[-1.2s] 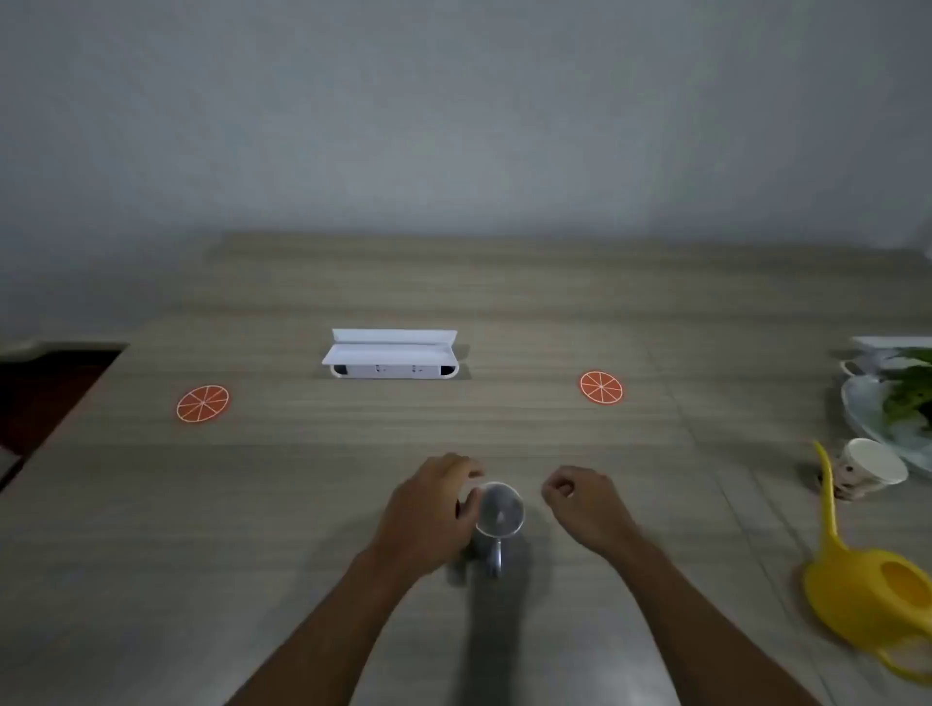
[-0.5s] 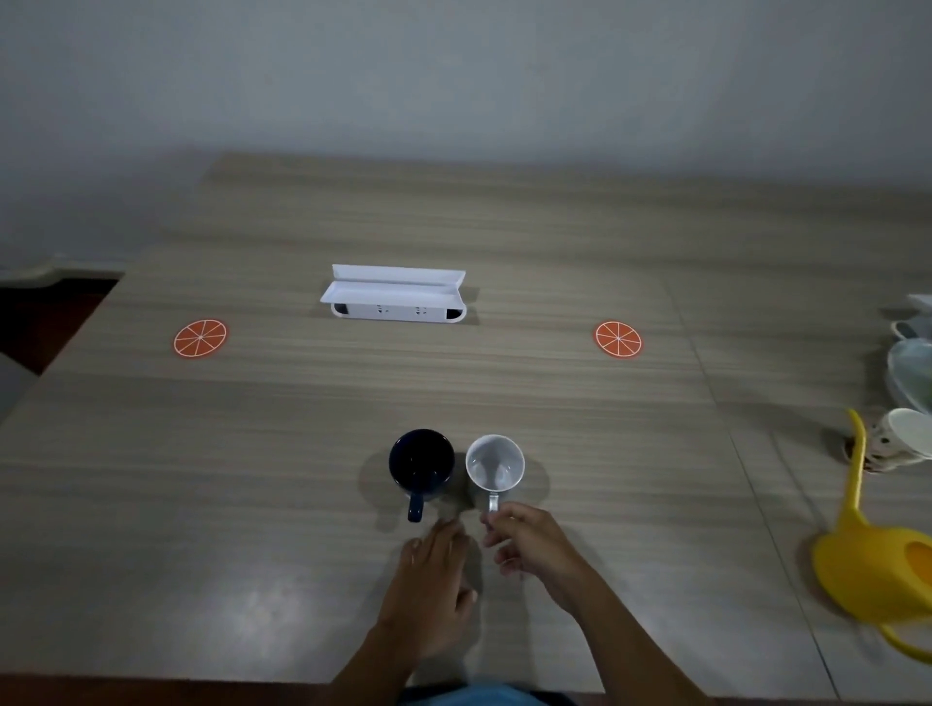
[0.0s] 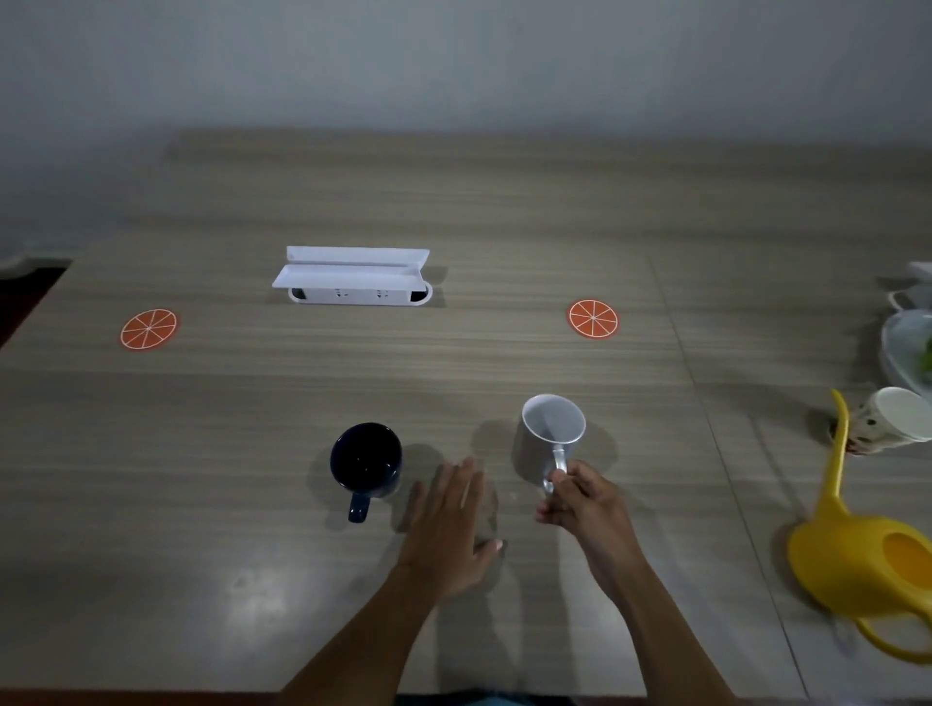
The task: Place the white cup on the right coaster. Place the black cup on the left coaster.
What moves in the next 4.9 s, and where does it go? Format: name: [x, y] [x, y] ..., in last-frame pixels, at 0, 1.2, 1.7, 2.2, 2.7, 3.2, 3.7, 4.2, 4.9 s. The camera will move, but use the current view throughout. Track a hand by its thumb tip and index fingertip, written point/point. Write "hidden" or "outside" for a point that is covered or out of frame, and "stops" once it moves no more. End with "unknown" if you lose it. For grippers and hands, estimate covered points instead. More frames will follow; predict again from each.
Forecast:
white mug: [549, 437] [610, 279] [606, 284] [607, 286] [601, 297] [601, 297] [601, 297] [601, 297] hidden
black mug: [367, 463] [367, 463] [367, 463] [367, 463] [367, 463] [367, 463] [379, 460] [345, 449] [108, 343]
left hand: [501, 538]/[479, 462] [541, 399]/[507, 366] [541, 397]/[508, 366] [540, 400]/[507, 366] [515, 450]/[496, 412] [431, 562]/[437, 518] [363, 519]/[361, 512] [297, 481]/[307, 495] [74, 372]/[74, 378]
right hand: [553, 476]/[545, 485] [615, 313]/[605, 312] [613, 317]/[602, 317] [611, 320]/[604, 321] [569, 429]/[564, 418] [506, 541]/[528, 500] [455, 536]/[499, 498] [383, 524]/[416, 482] [175, 440]/[217, 389]

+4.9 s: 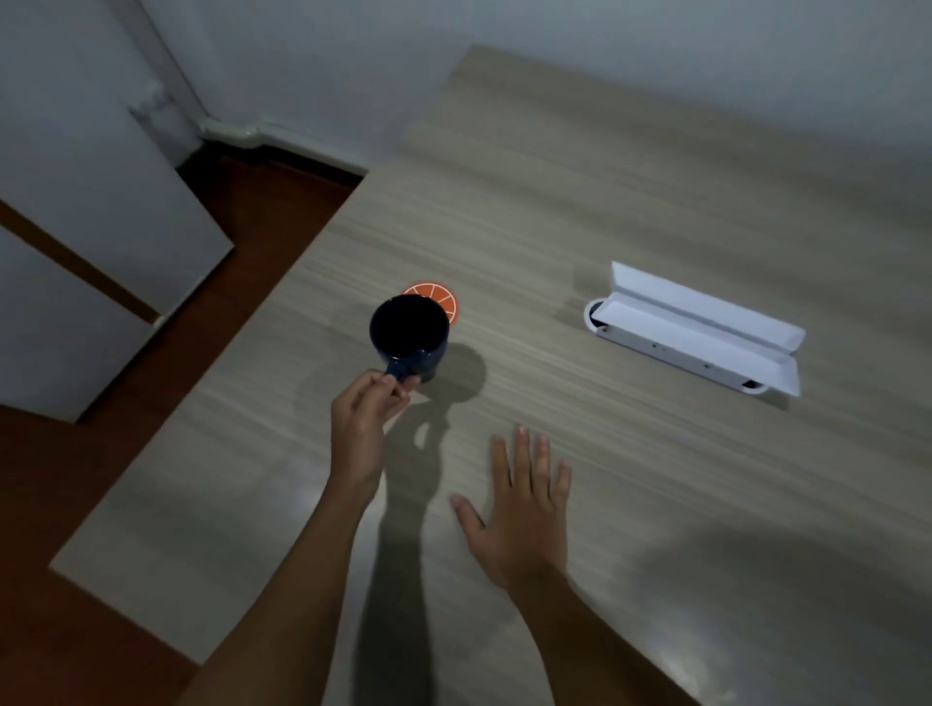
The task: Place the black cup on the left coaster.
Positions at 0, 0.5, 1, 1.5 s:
black mug: [411, 338] [415, 288] [420, 277] [421, 274]
left hand: [390, 382]/[398, 399] [396, 324]/[406, 336] [404, 310]/[410, 321] [405, 309]/[413, 318]

